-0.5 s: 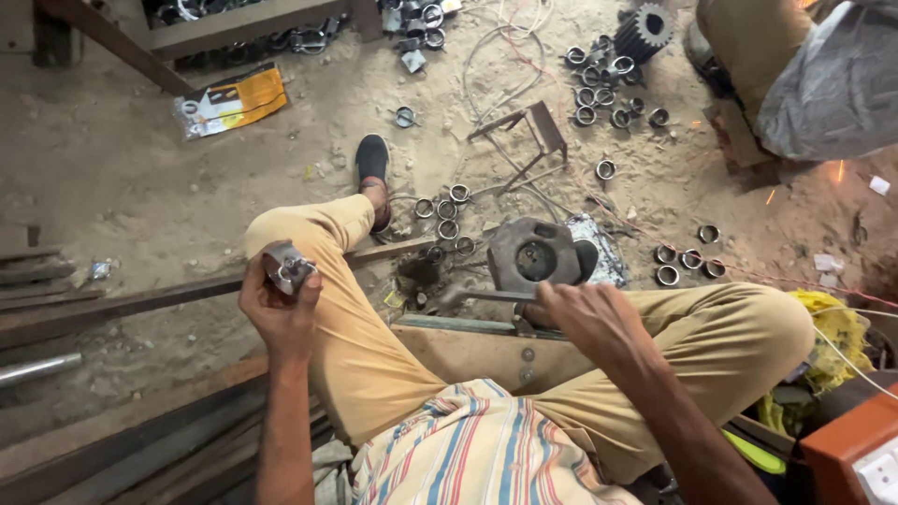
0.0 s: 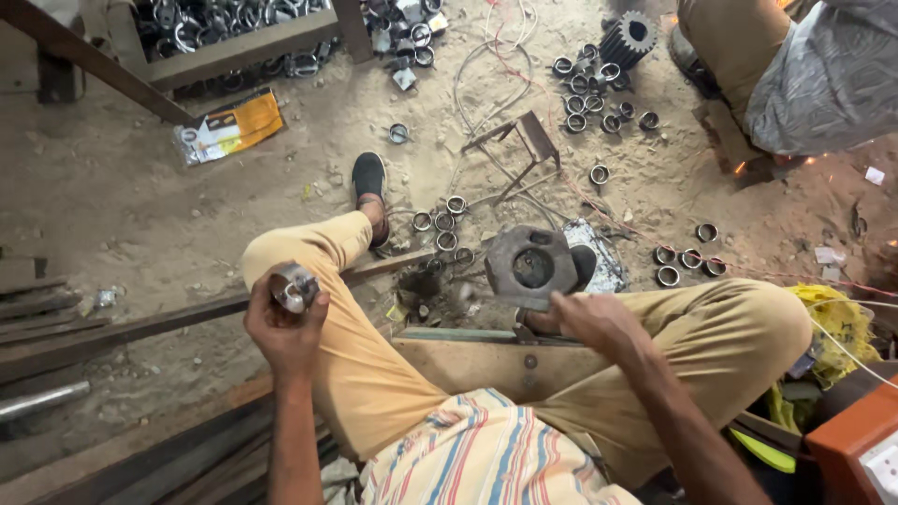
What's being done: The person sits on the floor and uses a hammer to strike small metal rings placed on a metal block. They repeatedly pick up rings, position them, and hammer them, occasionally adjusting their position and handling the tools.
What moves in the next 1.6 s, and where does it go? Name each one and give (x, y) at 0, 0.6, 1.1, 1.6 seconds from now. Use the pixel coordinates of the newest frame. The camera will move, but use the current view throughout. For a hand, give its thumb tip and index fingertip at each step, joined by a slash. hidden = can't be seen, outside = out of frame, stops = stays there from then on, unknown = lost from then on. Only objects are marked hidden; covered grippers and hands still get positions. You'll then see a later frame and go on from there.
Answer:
shiny metal ring with bracket: (293, 288) (399, 285) (519, 274) (519, 279)
metal hammer: (515, 302) (559, 285) stops
left hand: (325, 293)/(291, 266) (412, 289)/(382, 253) (521, 294)/(513, 256) (519, 303)/(517, 258)
right hand: (560, 317)/(564, 307) (569, 311)/(558, 320) (565, 323)/(571, 306) (546, 333)/(576, 300)

